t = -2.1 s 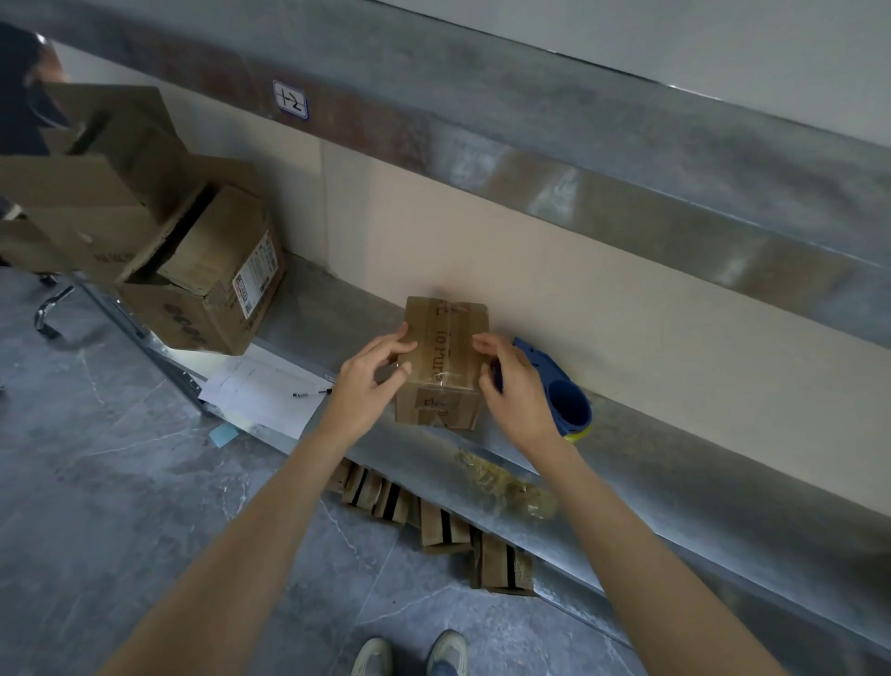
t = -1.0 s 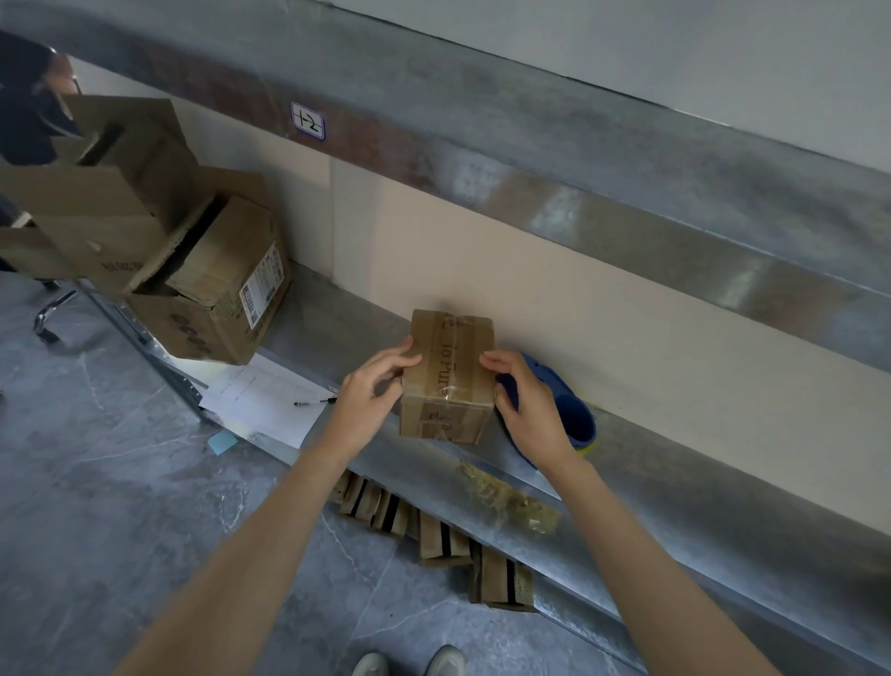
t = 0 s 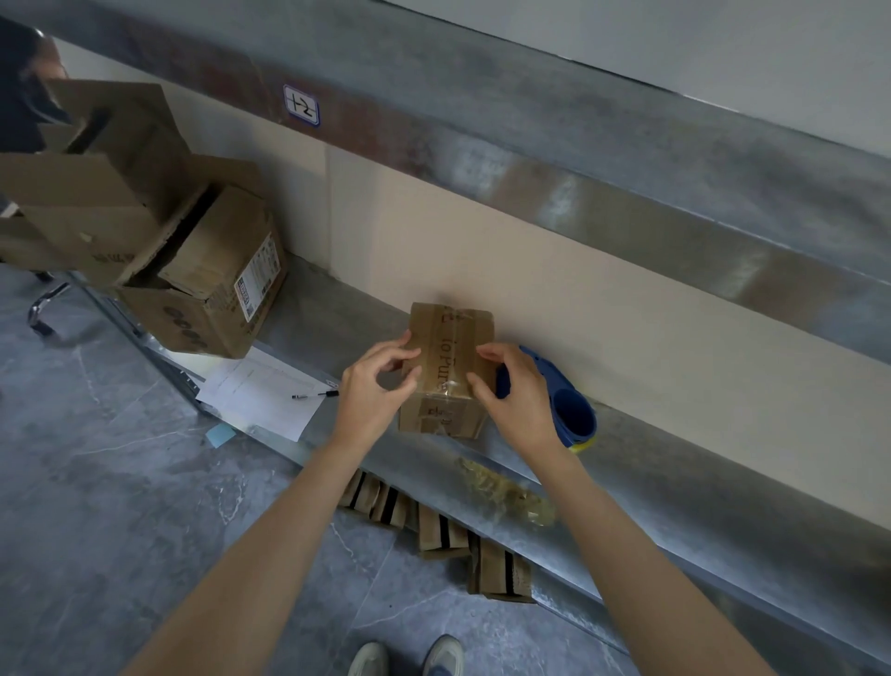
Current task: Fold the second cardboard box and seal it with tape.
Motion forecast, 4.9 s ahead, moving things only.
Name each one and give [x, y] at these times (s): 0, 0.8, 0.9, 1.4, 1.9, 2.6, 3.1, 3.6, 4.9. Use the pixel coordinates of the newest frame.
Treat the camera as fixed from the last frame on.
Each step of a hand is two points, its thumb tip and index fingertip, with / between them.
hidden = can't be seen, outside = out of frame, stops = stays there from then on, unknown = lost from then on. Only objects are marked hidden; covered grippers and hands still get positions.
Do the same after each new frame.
small taped cardboard box with pink note: [447, 369] [420, 365] [418, 365] [419, 375] [424, 375] [423, 372] [423, 370] [427, 369] outside
left hand: [421, 371]/[419, 354] [399, 383]/[382, 349] [417, 397]/[385, 349] [385, 388]/[386, 331] [424, 359]/[410, 320] [430, 363]/[407, 324] [429, 388]/[401, 318] [407, 392]/[385, 326] [726, 455]/[726, 369]
right hand: [469, 375]/[477, 351] [412, 405]/[419, 370] [416, 403]/[422, 358] [443, 389]/[454, 363] [422, 353]/[444, 322] [434, 358]/[444, 326] [432, 360]/[448, 323] [435, 389]/[466, 333] outside

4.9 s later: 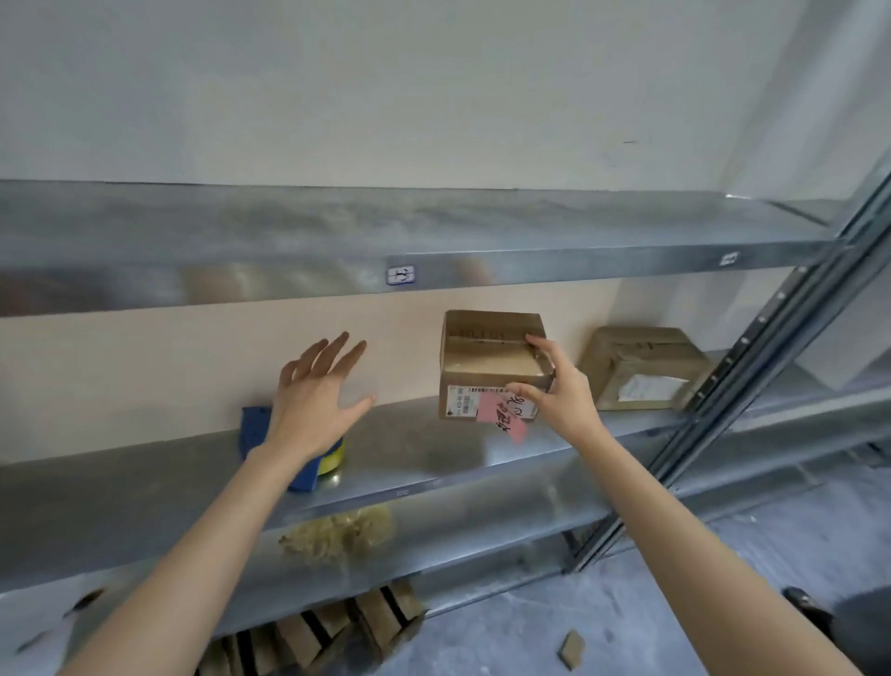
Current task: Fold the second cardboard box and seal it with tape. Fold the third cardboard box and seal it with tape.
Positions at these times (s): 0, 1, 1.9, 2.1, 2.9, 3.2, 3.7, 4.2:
small taped cardboard box with pink note: [493, 367] [545, 393] [555, 389] stops
left hand: [375, 390]/[360, 338] [491, 378]/[471, 339] [512, 391]/[492, 351] [516, 385]/[492, 346] [316, 423]/[258, 382] [62, 505]/outside outside outside
right hand: [505, 388]/[526, 340] [585, 398]/[585, 368] [601, 394]/[595, 360] [603, 373]/[600, 345] [407, 368]/[402, 325] [246, 418]/[249, 360] outside outside

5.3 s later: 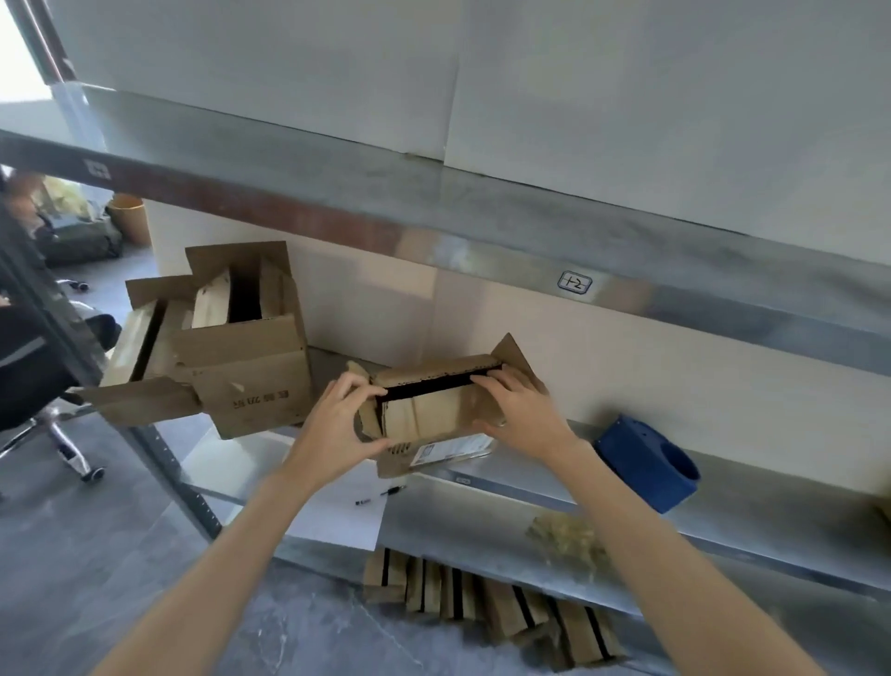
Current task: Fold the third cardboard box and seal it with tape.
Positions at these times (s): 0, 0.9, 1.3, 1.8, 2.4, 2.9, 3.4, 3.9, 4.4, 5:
cardboard box with white shipping label: [437, 415] [497, 419] [498, 420] [507, 418] [506, 425] [503, 425] [502, 424] [513, 426] [548, 430] [558, 429]
left hand: [395, 444]/[385, 395] [453, 419]/[452, 382] [456, 385]/[451, 367] [459, 411]/[460, 376] [483, 419]/[472, 384] [464, 410]/[465, 365] [490, 412]/[475, 386] [507, 418]/[491, 391] [538, 424]/[522, 395] [544, 424]/[525, 393]
right hand: [475, 418]/[475, 372] [548, 425]/[543, 395] [551, 401]/[548, 404] [580, 376]/[566, 374] [547, 388]/[534, 384] [550, 420]/[558, 370] [527, 410]/[542, 398] [556, 407]/[549, 387] [639, 454]/[654, 426] [635, 472]/[642, 419]

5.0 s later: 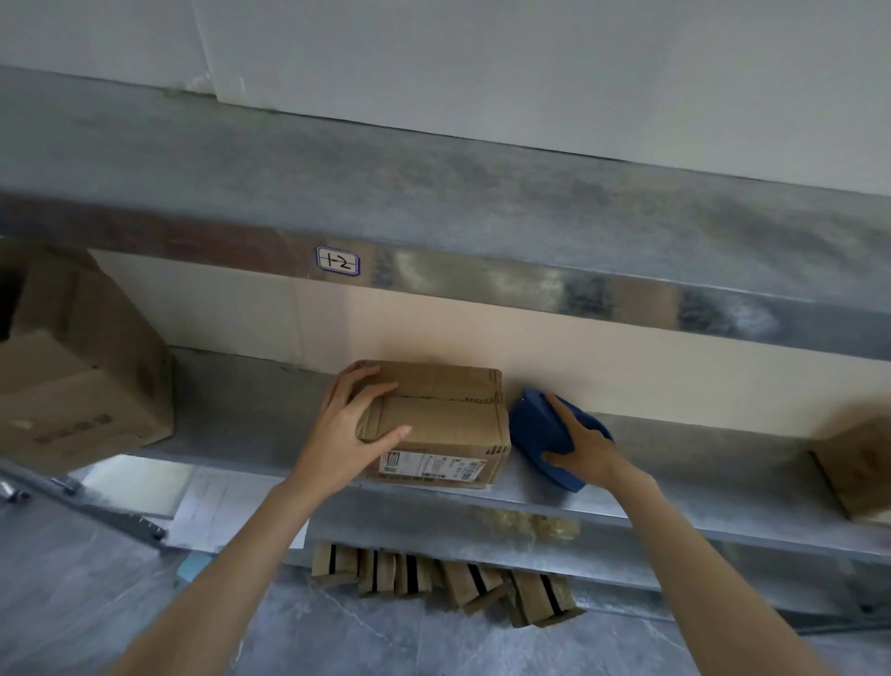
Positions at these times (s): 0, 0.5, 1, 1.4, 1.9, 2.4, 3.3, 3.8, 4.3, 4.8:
cardboard box with white shipping label: [433, 424] [425, 424] [401, 425] [398, 432] [405, 433] [400, 433] stops
blue tape dispenser: [557, 439] [555, 432] [408, 394] [360, 391] [363, 393] [359, 391] [325, 433] [322, 442] [317, 449] [327, 447]
left hand: [408, 424]/[397, 384] [395, 445]/[384, 386] [364, 431]/[349, 372] [358, 428]/[328, 365] [359, 429]/[336, 375] [358, 429]/[334, 373] [305, 389]/[338, 361] [317, 387]/[348, 373] [317, 404]/[352, 380] [310, 408]/[339, 376]
right hand: [543, 453]/[552, 391] [539, 445]/[555, 377] [426, 386]/[422, 329] [371, 401]/[364, 370] [369, 418]/[354, 385] [359, 398]/[365, 371] [353, 437]/[341, 406] [354, 448]/[339, 414] [347, 455]/[334, 417] [352, 456]/[337, 416]

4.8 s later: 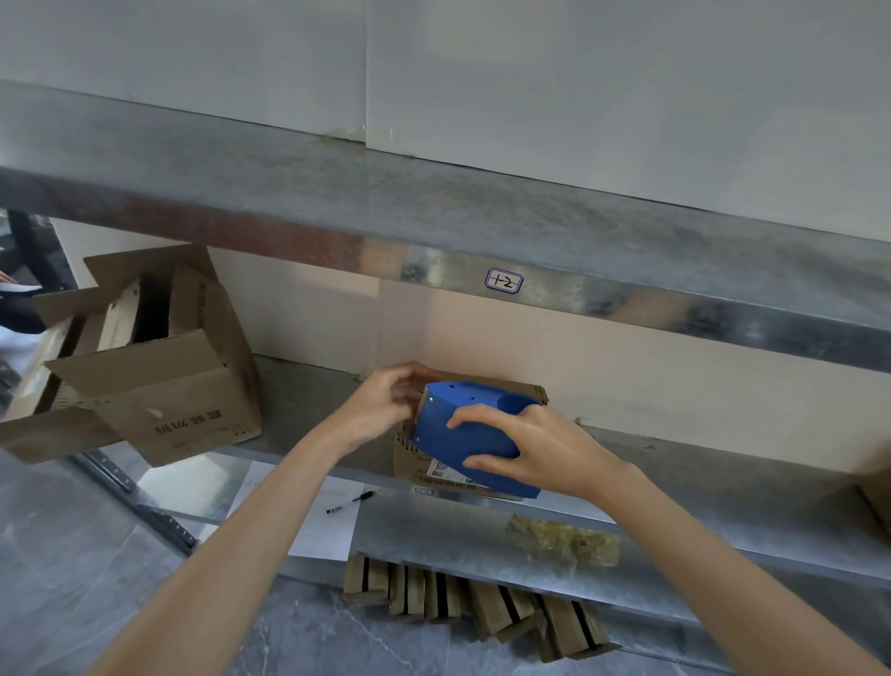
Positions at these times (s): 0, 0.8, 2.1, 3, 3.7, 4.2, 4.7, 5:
blue tape dispenser: [479, 436] [502, 418] [582, 415] [587, 421] [581, 418] stops
left hand: [412, 412]/[441, 384] [379, 365]/[385, 335] [424, 413]/[396, 336] [418, 414]/[395, 356] [391, 405]/[387, 378] [400, 408]/[400, 395] [400, 410]/[393, 396] [454, 399]/[435, 364]
right hand: [468, 453]/[453, 417] [492, 431]/[476, 391] [566, 412]/[557, 381] [579, 414]/[558, 388] [570, 412]/[552, 387] [570, 412]/[550, 386] [570, 412]/[550, 387] [566, 405]/[549, 382]

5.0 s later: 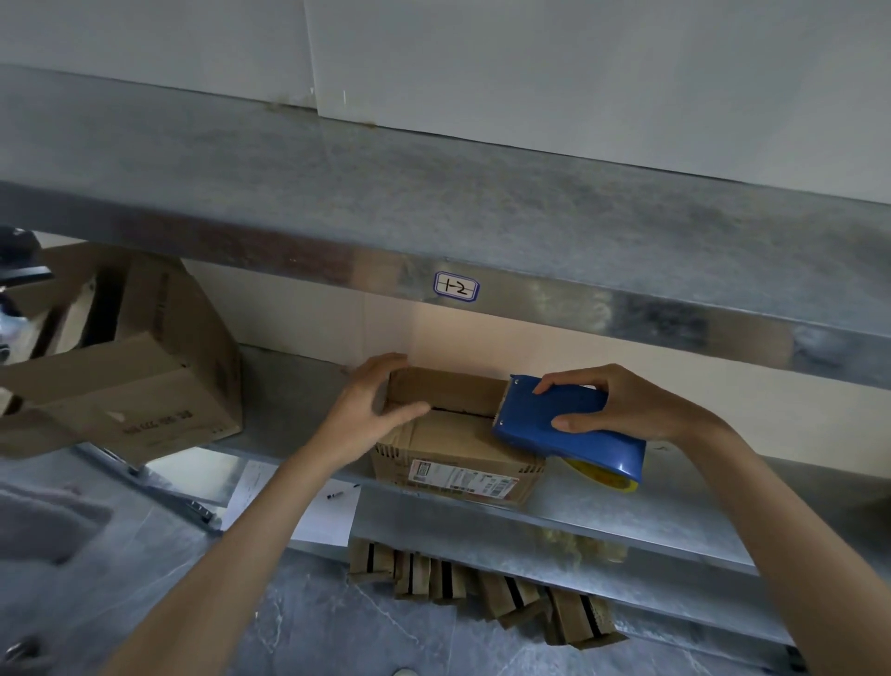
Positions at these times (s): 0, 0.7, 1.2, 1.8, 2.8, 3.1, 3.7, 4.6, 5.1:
blue tape dispenser: [569, 431] [568, 422] [574, 437] [597, 434] [640, 445] [635, 455] [632, 462] [652, 448] [667, 427]
left hand: [429, 405]/[414, 362] [440, 463]/[429, 369] [439, 471]/[433, 370] stops
right hand: [553, 418]/[536, 389] [553, 410]/[533, 379] [561, 424]/[541, 394] [581, 430]/[560, 397] [629, 435]/[608, 410] [645, 474]/[603, 416] [642, 475]/[599, 413] [646, 450]/[616, 400] [663, 417]/[634, 386]

